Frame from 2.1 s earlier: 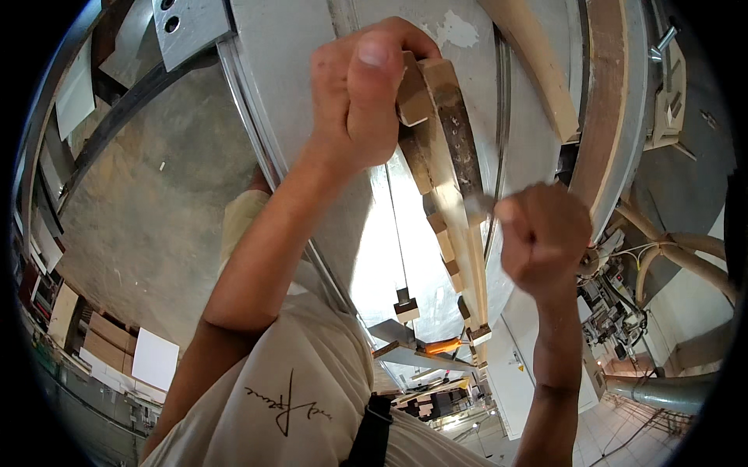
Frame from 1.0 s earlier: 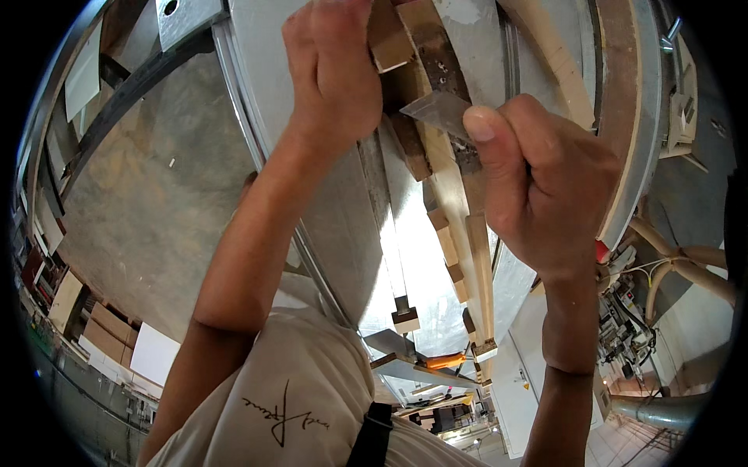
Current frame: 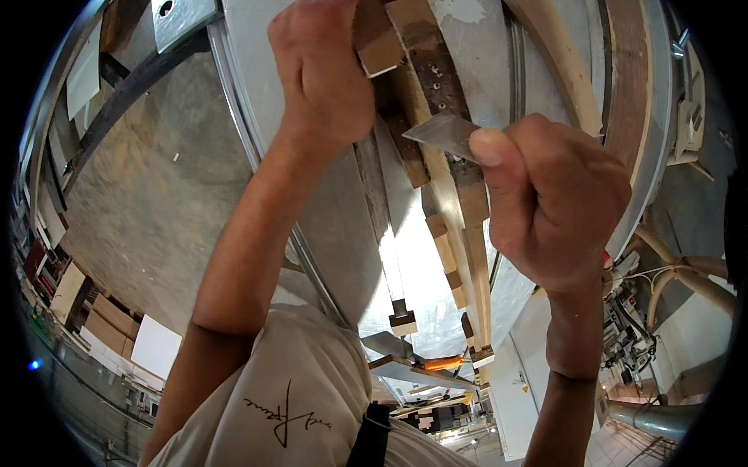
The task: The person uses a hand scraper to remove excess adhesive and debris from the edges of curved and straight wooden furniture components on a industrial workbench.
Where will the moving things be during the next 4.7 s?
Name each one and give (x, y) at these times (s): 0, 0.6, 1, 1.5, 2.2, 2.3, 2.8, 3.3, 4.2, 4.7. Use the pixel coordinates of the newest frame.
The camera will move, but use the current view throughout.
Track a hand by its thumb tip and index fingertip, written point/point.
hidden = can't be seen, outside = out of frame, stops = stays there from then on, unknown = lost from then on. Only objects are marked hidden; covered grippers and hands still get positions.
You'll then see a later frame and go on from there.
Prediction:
red and black utility knife: (467, 139) (481, 144) (461, 136) (482, 161) (531, 347) (461, 404) (547, 335) (515, 264) (492, 213) (500, 200)
long wooden strip with glued blocks: (462, 210) (461, 212) (459, 212) (452, 210) (471, 258) (471, 258) (475, 274) (477, 265) (480, 271) (481, 265)
left hand: outside/(406, 18) outside/(407, 18) outside/(401, 16) outside/(410, 32) (491, 173)/outside (471, 137)/outside (456, 65)/(418, 10) outside/(408, 22) (288, 15)/(404, 27) (302, 12)/(409, 30)
right hand: (468, 137)/(494, 140) (478, 140)/(519, 176) (465, 137)/(498, 153) (469, 158)/(527, 194) (588, 311)/(548, 259) (517, 375)/(472, 313) (559, 346)/(548, 303) (474, 278)/(521, 219) (492, 239)/(511, 205) (503, 225)/(517, 188)

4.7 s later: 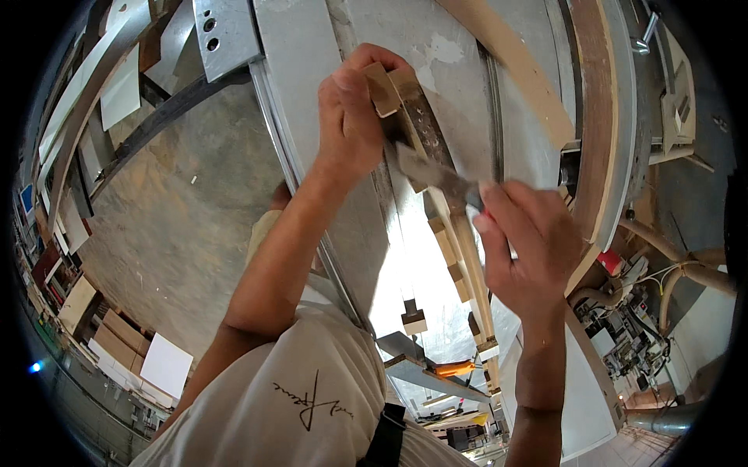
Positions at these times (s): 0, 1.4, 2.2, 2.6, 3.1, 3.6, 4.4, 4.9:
red and black utility knife: (475, 195) (470, 174) (500, 177) (501, 220) (469, 192) (476, 203) (462, 154) (478, 116)
long wooden strip with glued blocks: (460, 239) (456, 242) (459, 249) (463, 251) (461, 248) (463, 249) (461, 247) (460, 257)
left hand: (338, 79)/(403, 76) (337, 69)/(409, 80) (329, 70)/(404, 74) (331, 69)/(402, 73) (326, 69)/(400, 74) (331, 70)/(404, 75) (334, 66)/(407, 75) (328, 64)/(399, 75)
right hand: (481, 215)/(485, 184) (475, 185)/(479, 155) (443, 200)/(469, 180) (480, 249)/(512, 212) (470, 213)/(478, 187) (479, 219)/(487, 197) (467, 173)/(476, 145) (417, 132)/(457, 141)

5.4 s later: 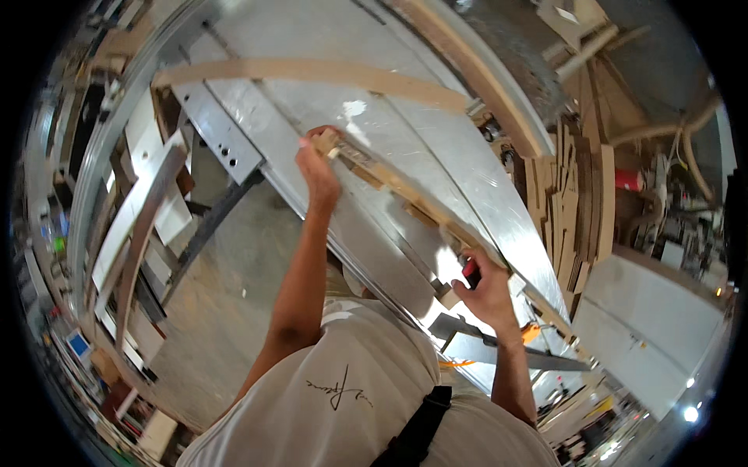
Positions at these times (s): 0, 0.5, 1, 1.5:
red and black utility knife: (466, 265) (429, 279) (415, 259) (403, 245)
long wooden strip with glued blocks: (438, 217) (470, 239) (447, 235) (455, 237)
left hand: (301, 138)/(334, 131) (374, 153)/(333, 117) (376, 151)/(346, 129) (372, 159)/(358, 142)
right hand: (456, 283)/(465, 257) (431, 298)/(439, 278) (420, 275)/(420, 256) (406, 261)/(414, 249)

